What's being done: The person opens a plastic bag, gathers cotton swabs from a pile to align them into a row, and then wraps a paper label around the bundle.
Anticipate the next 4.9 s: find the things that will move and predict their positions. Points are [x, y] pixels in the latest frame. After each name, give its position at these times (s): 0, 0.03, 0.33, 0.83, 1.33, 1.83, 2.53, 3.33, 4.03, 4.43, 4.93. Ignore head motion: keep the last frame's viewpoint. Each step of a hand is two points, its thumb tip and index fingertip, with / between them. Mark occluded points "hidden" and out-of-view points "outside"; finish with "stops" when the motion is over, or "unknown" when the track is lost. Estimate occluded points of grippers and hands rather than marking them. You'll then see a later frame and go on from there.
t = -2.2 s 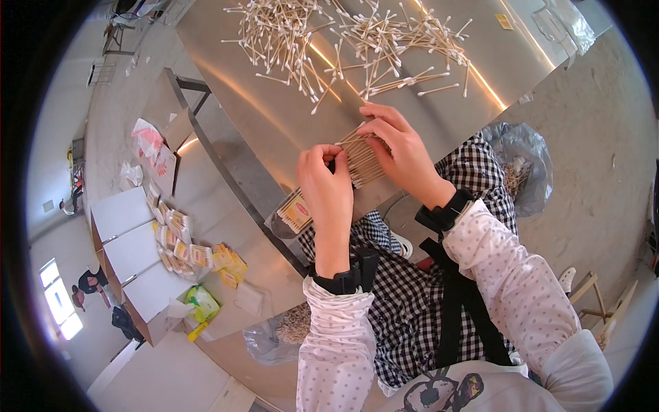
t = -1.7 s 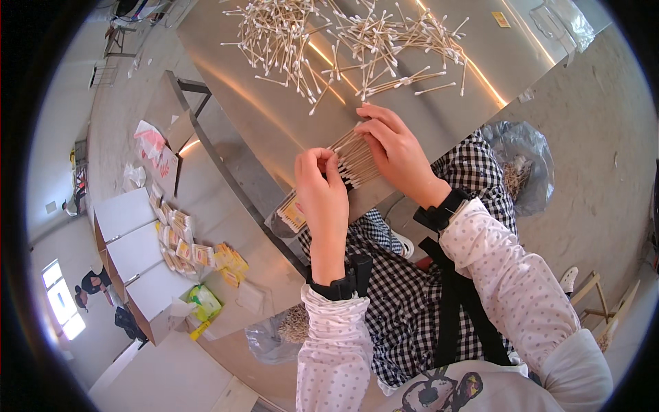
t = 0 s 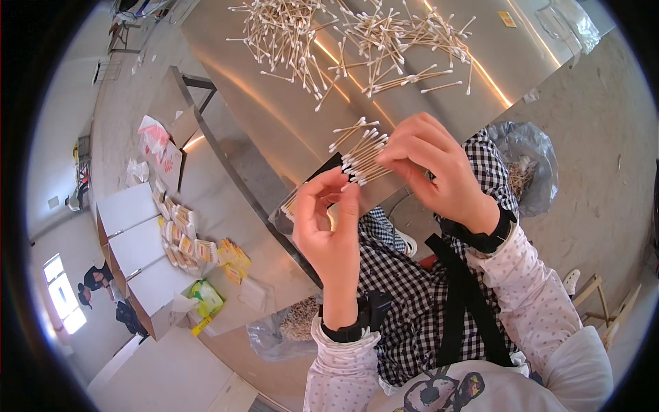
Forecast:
single cotton swab: [366, 176] [363, 179] [373, 183] [407, 194] hidden hidden hidden hidden hidden hidden hidden
single cotton swab: [349, 127] [349, 127] [349, 127] [349, 127] [349, 127] [342, 123] [335, 119] [320, 108] [320, 108] [351, 106] [360, 130]
left hand: [347, 183]/[339, 175] [351, 185]/[341, 176] [356, 197]/[350, 191] [375, 205]/[359, 194] [333, 170]/[328, 155] [343, 136]/[339, 134] [322, 133]/[319, 134] [334, 143]/[327, 144] [316, 129]/[304, 116] [329, 121]/[327, 117] [371, 164]/[344, 135]
right hand: [388, 166]/[388, 159] [387, 168]/[387, 161] [390, 178]/[390, 169] [447, 179]/[447, 169] [546, 179]/[546, 168] [388, 128]/[383, 123] [399, 118]/[394, 112] [399, 121]/[393, 115] [509, 132]/[502, 127] [537, 180]/[540, 164] [408, 126]/[404, 107]

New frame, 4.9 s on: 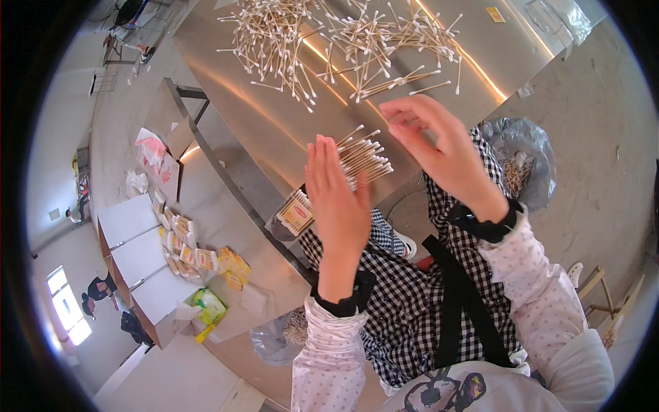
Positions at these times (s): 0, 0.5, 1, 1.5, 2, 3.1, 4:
row of cotton swabs: [364, 160] [358, 137] [358, 151] [356, 150] [359, 156] hidden [369, 139]
left hand: [363, 168]/[335, 141] [389, 147]/[324, 117] [296, 180]/[284, 159] [297, 169]/[291, 146] [318, 183]/[306, 154] unknown
right hand: [397, 129]/[392, 110] [405, 117]/[398, 109] [389, 94]/[380, 89] [355, 100]/[342, 99] [379, 114]/[355, 112] [396, 127]/[395, 134] [395, 136]/[394, 144]

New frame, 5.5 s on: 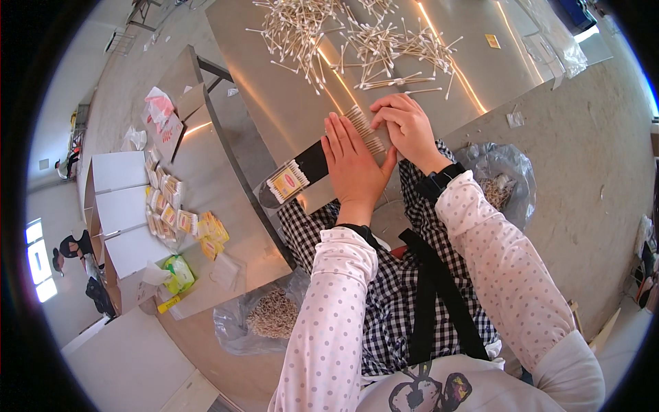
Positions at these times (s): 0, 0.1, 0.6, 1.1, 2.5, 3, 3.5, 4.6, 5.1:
row of cotton swabs: [364, 131] [365, 131] [365, 131] [365, 132] [367, 138] [364, 142] [360, 141] [359, 144] [354, 151]
right hand: [388, 122]/[378, 125] [388, 122]/[378, 125] [386, 122]/[378, 125] [387, 121]/[378, 124] [364, 116]/[356, 113] [389, 93]/[385, 81] [394, 93]/[388, 84] [389, 98]/[385, 89] [360, 118]/[357, 97]

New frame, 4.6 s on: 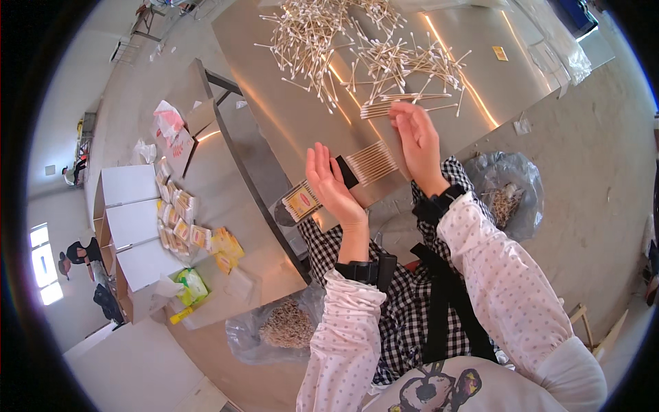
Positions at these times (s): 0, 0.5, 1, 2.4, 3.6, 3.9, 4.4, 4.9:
row of cotton swabs: [371, 163] [365, 171] [365, 174] [324, 193] [309, 202] hidden hidden hidden
clear plastic swab bag with yellow label: [300, 202] [300, 202] [300, 202] [314, 199] [304, 203] stops
left hand: [321, 167]/[309, 147] [318, 180]/[317, 158] [331, 190]/[347, 207] [290, 176]/[302, 193] [276, 187]/[293, 205] [268, 205]/[288, 205] [277, 210]/[286, 206] [276, 211]/[286, 207]
right hand: [400, 117]/[395, 107] [372, 138]/[368, 116] [364, 147]/[347, 120] [316, 170]/[301, 146] [308, 177]/[302, 162] [328, 167]/[320, 154] [318, 184]/[310, 168] [317, 191]/[306, 174]

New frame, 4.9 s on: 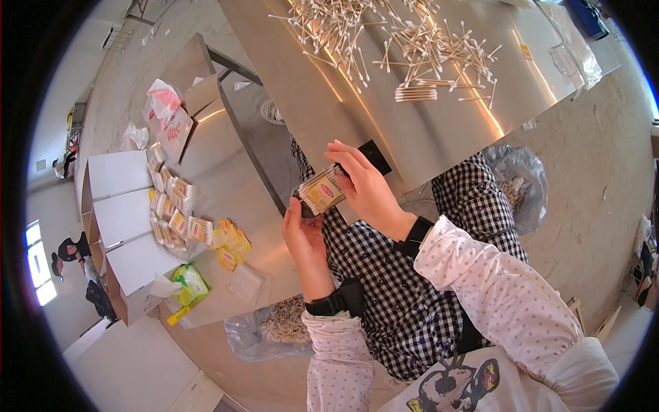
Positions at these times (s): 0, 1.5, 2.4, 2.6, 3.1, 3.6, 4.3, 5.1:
small bunch of cotton swabs: [416, 94] [416, 94] [416, 94] [416, 94] [416, 94] [416, 94] [407, 127] [415, 138]
left hand: [289, 199]/[298, 194] [295, 196]/[299, 199] [291, 201]/[297, 202] [292, 201]/[295, 200] [293, 199]/[296, 202] [295, 201]/[294, 197] [398, 153]/[386, 121] [411, 146]/[404, 124]
right hand: [339, 177]/[328, 158] [331, 186]/[326, 164] [334, 183]/[326, 162] [333, 183]/[325, 163] [340, 186]/[322, 155] [362, 175]/[343, 144] [432, 140]/[417, 115] [428, 119]/[421, 113]

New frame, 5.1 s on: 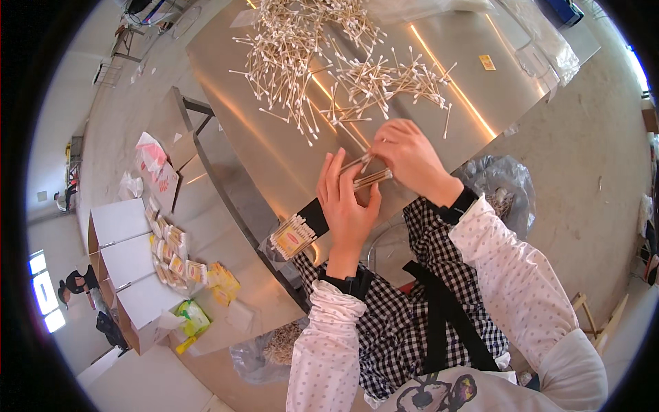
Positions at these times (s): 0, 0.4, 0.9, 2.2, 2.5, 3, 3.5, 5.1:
small bunch of cotton swabs: [371, 179] [370, 176] [379, 166] [358, 184] [365, 181] [368, 182] [353, 184] [362, 174]
few loose cotton swabs: hidden hidden hidden hidden [363, 105] [347, 120] [354, 175] [389, 161]
left hand: [370, 185]/[359, 167] [367, 185]/[353, 159] [361, 181]/[357, 176] [355, 196]/[350, 187] [355, 195]/[350, 186] [358, 195]/[352, 186] [357, 193]/[343, 180] [346, 189]/[343, 185]
right hand: [384, 157]/[377, 152] [395, 162]/[384, 156] [408, 148]/[402, 145] [370, 175]/[360, 169] [355, 140]/[335, 114] [360, 115]/[356, 114] [374, 176]/[349, 159] [414, 154]/[412, 151]

